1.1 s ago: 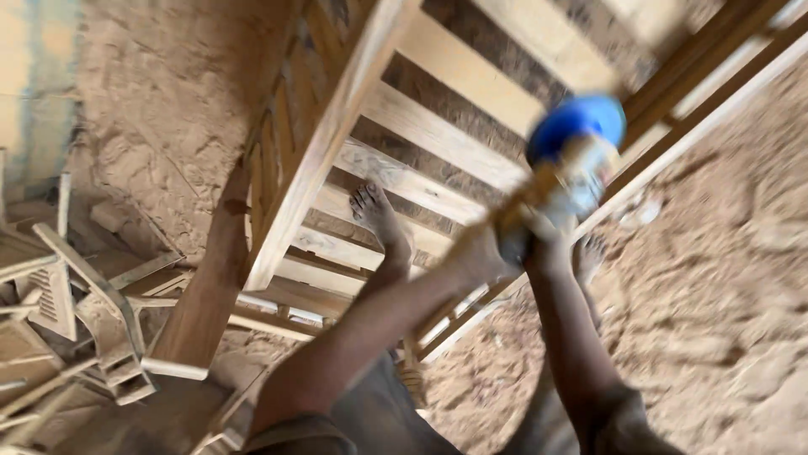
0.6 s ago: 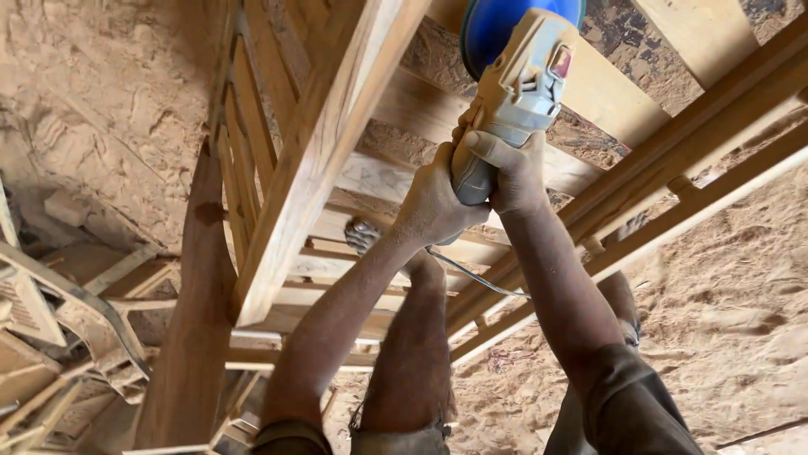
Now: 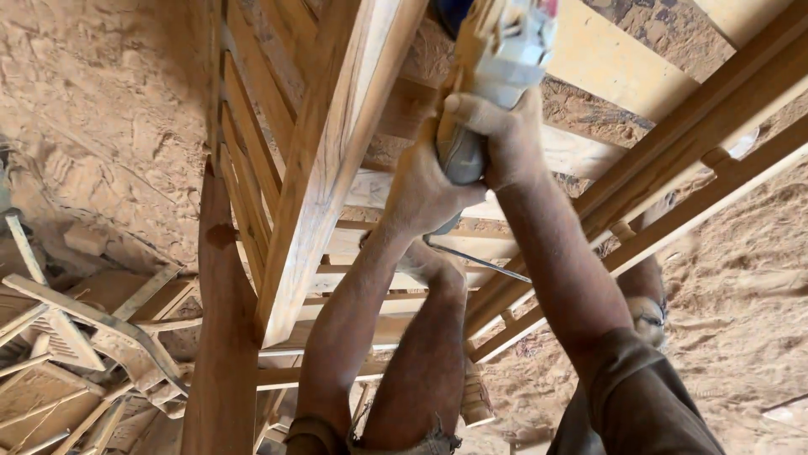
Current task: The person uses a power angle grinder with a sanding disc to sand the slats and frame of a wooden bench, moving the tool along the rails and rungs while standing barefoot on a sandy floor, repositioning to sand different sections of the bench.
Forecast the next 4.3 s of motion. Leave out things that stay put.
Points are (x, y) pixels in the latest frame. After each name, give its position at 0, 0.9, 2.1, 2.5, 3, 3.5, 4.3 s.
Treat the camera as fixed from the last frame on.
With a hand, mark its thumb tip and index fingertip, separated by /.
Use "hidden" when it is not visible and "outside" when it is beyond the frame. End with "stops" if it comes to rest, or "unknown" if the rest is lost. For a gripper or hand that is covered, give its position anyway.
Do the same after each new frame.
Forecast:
angle grinder with blue sanding disc: (495, 63) (475, 78) (512, 85) (493, 106) (562, 129) (489, 103) (491, 83)
left hand: (486, 188)/(454, 123) (480, 197)/(445, 137) (492, 198)/(460, 143) (495, 207)/(459, 156) (519, 222)/(494, 170) (492, 206)/(463, 157) (469, 197)/(437, 143)
right hand: (454, 109)/(460, 71) (450, 140)/(453, 93) (477, 132)/(477, 99) (471, 162)/(476, 104) (537, 165)/(535, 128) (467, 158)/(475, 116) (462, 132)/(469, 89)

